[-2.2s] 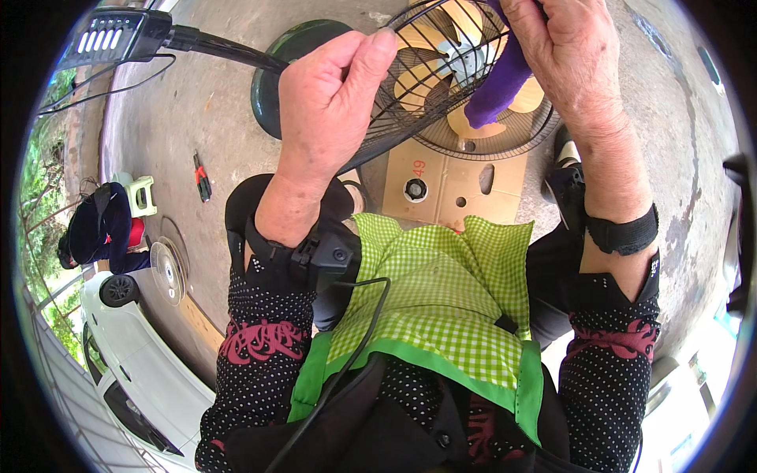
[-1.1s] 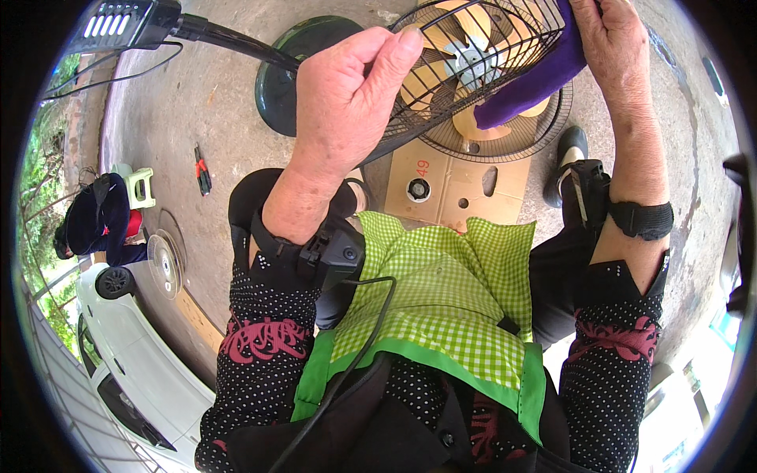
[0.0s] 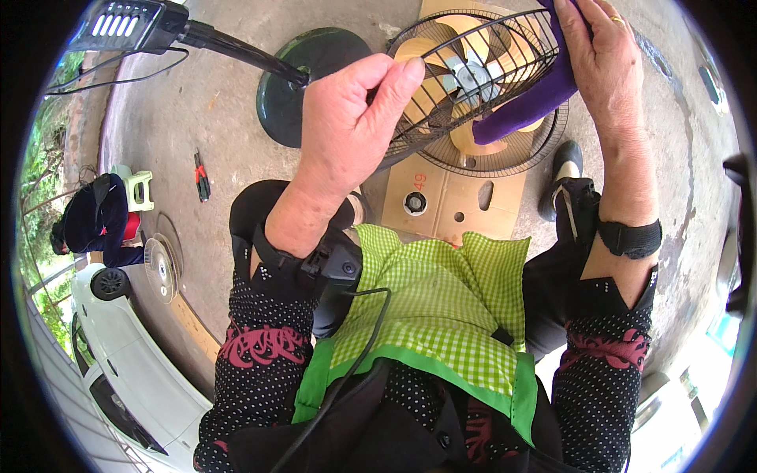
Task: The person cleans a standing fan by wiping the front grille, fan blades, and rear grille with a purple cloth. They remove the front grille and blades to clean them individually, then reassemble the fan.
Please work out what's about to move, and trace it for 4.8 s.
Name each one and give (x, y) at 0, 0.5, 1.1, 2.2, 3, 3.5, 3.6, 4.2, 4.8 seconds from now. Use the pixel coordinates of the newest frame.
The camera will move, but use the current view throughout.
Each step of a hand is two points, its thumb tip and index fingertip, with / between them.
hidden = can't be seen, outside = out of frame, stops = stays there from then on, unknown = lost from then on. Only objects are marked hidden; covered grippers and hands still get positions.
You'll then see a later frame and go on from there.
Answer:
purple cloth: (538, 97) (520, 97) (490, 109) (581, 126) (571, 106) (595, 84) (609, 82) (605, 85) (466, 27)
black wire rear fan grille with open hub: (461, 95) (454, 93) (449, 97) (440, 124) (449, 117) (464, 104) (466, 103) (514, 105) (509, 106)
left hand: (421, 70)/(411, 84) (412, 65)/(403, 84) (433, 61)/(414, 83) (486, 175)/(455, 185) (500, 159)/(488, 139) (487, 163)/(468, 162) (489, 168)/(472, 166) (465, 114)/(467, 131) (434, 100)/(452, 79)
right hand: outside (526, 2)/outside (495, 18)/outside (617, 58)/(612, 37) (593, 58)/(586, 26) (615, 66)/(613, 16) (642, 57)/(635, 19) (615, 8)/outside (477, 59)/(487, 2)

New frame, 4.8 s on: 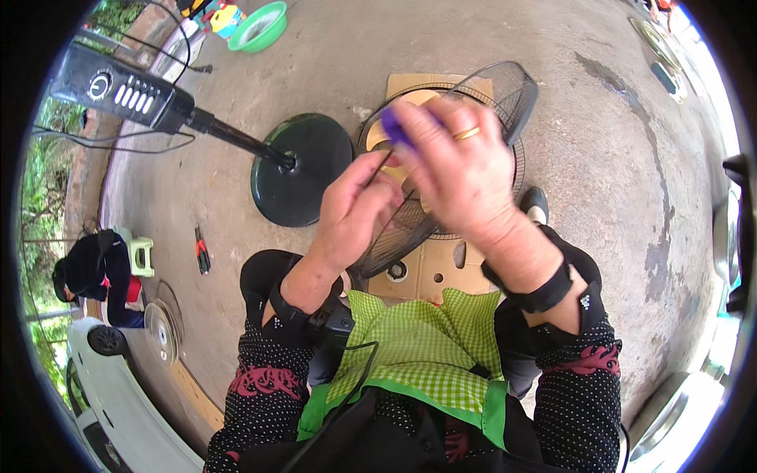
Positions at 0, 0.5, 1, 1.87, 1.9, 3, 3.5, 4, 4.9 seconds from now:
purple cloth: (395, 127) (393, 123) (501, 150) (350, 148) (346, 146) (444, 147) (402, 190) (426, 232) (394, 247)
black wire rear fan grille with open hub: (440, 177) (451, 166) (432, 176) (422, 159) (425, 158) (409, 164) (394, 169) (398, 197) (401, 225)
left hand: (383, 183)/(396, 164) (376, 173)/(373, 195) (355, 166)/(353, 199) (313, 139)/(329, 148) (316, 140)/(331, 147) (316, 136)/(327, 156) (283, 147)/(294, 158) (315, 154)/(328, 165) (349, 270)/(359, 270)
right hand: (408, 148)/(406, 104) (415, 146)/(412, 107) (512, 68)/(523, 51) (363, 175)/(359, 127) (360, 169)/(359, 118) (433, 169)/(447, 153) (383, 217)/(392, 202) (451, 265)/(439, 201) (390, 280)/(397, 252)

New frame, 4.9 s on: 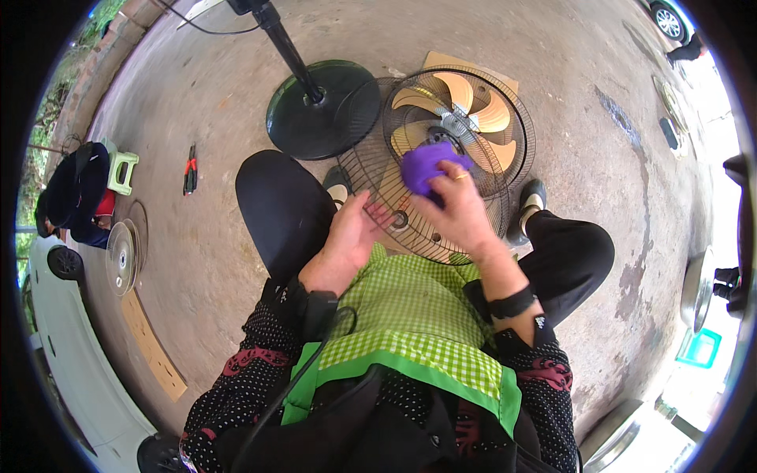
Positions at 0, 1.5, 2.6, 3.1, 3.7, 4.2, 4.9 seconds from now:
purple cloth: (426, 169) (403, 131) (484, 177) (419, 174) (491, 178) (418, 179) (479, 173)
left hand: (364, 192)/(373, 195) (358, 223)/(372, 232) (367, 206)/(366, 218) (362, 205)/(367, 214) (362, 204)/(361, 217) (361, 201)/(371, 207) (354, 200)/(356, 192)
right hand: (415, 200)/(425, 177) (379, 143)/(377, 126) (485, 186)/(487, 171) (419, 209)/(409, 187) (486, 190)/(489, 179) (393, 217)/(383, 195) (483, 196)/(480, 178)

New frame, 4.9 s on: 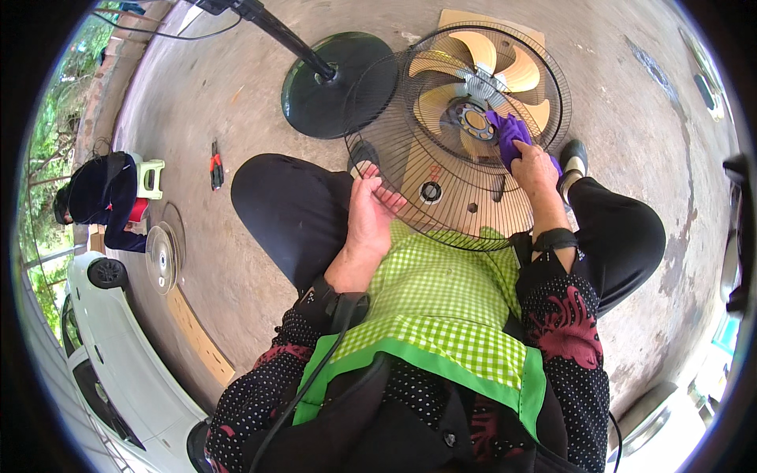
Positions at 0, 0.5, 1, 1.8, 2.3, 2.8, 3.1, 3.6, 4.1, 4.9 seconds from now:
purple cloth: (512, 136) (422, 147) (509, 139) (473, 122) (439, 133) (449, 123) (493, 127) (410, 137) (465, 124) (403, 132)
black wire rear fan grille with open hub: (459, 132) (443, 139) (446, 134) (443, 129) (435, 134) (437, 132) (441, 134) (437, 139) (443, 133) (440, 132)
left hand: (374, 179)/(378, 170) (358, 170)/(371, 174) (374, 169)/(378, 171) (375, 175)/(373, 179) (389, 177)/(381, 159) (370, 171)/(385, 165) (350, 167)/(367, 162) (356, 167)/(370, 159) (379, 177)/(366, 163) (384, 177)/(368, 150)
right hand: (518, 161)/(514, 141) (430, 184)/(409, 156) (514, 159)/(512, 140) (494, 146)/(479, 128) (456, 145)/(439, 121) (469, 149)/(454, 127) (507, 147)/(502, 127) (411, 188)/(394, 153) (492, 151)/(481, 130) (416, 168)/(399, 137)

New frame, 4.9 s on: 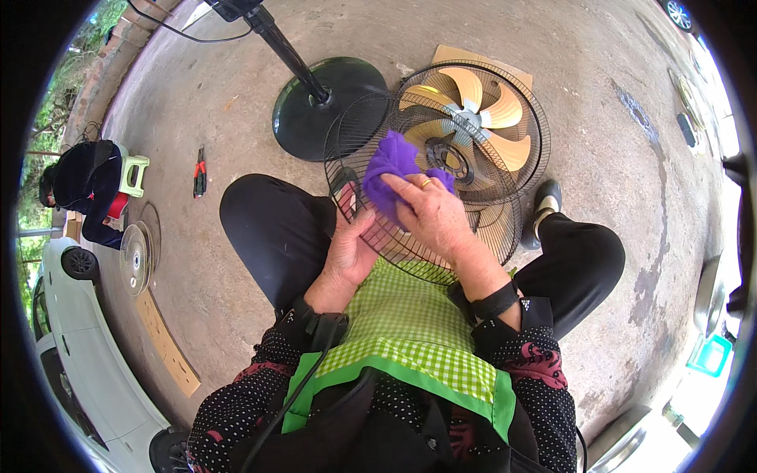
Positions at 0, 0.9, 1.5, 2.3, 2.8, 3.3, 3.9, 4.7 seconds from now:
purple cloth: (394, 169) (488, 172) (438, 168) (529, 167) (585, 152) (600, 142) (567, 159) (619, 199)
black wire rear fan grille with open hub: (428, 171) (439, 163) (432, 167) (420, 137) (418, 83) (474, 87) (520, 59) (612, 90)
left hand: (371, 211)/(357, 182) (359, 199)/(362, 182) (382, 216)/(367, 181) (351, 157)/(341, 113) (376, 94)/(370, 38) (460, 149)/(480, 129) (502, 132)/(518, 125) (427, 142)/(429, 124)
right hand: (402, 205)/(389, 173) (493, 186)/(493, 172) (438, 189)/(436, 165) (543, 155)/(542, 143) (628, 126)/(610, 116) (640, 126)/(626, 114) (597, 127)/(581, 127) (672, 194)/(660, 187)

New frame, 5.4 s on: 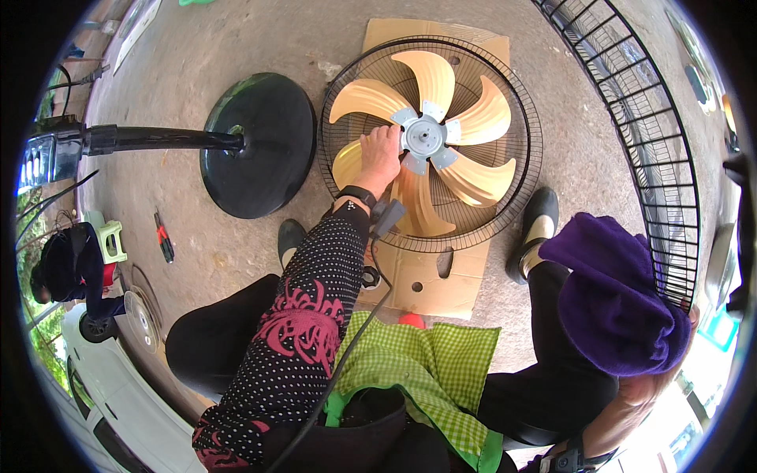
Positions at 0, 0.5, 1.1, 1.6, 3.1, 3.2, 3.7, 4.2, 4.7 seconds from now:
purple cloth: (615, 296) (620, 281) (566, 245) (486, 240) (457, 239) (457, 238) (481, 249) (476, 265) (465, 260)
black wire rear fan grille with open hub: (645, 130) (673, 197) (599, 211) (467, 185) (452, 159) (451, 159) (430, 183) (428, 193) (428, 193)
orange fan blades with gray hub: (423, 137) (385, 72) (184, 194) (241, 173) (249, 94) (241, 96) (225, 58) (244, 73) (201, 179)
left hand: (395, 148)/(398, 128) (349, 104)/(345, 71) (200, 134)/(211, 99) (240, 153)/(234, 90) (243, 116)/(233, 65) (237, 116)/(227, 64) (240, 136)/(232, 66) (240, 134)/(234, 63) (189, 120)/(189, 68)
right hand: (691, 312)/(675, 292) (685, 283)/(677, 281) (614, 210)/(604, 213) (520, 200)/(512, 202) (467, 232)/(473, 227) (470, 237)/(480, 229) (483, 250)/(494, 229) (472, 243)/(470, 232) (476, 232)/(460, 236)

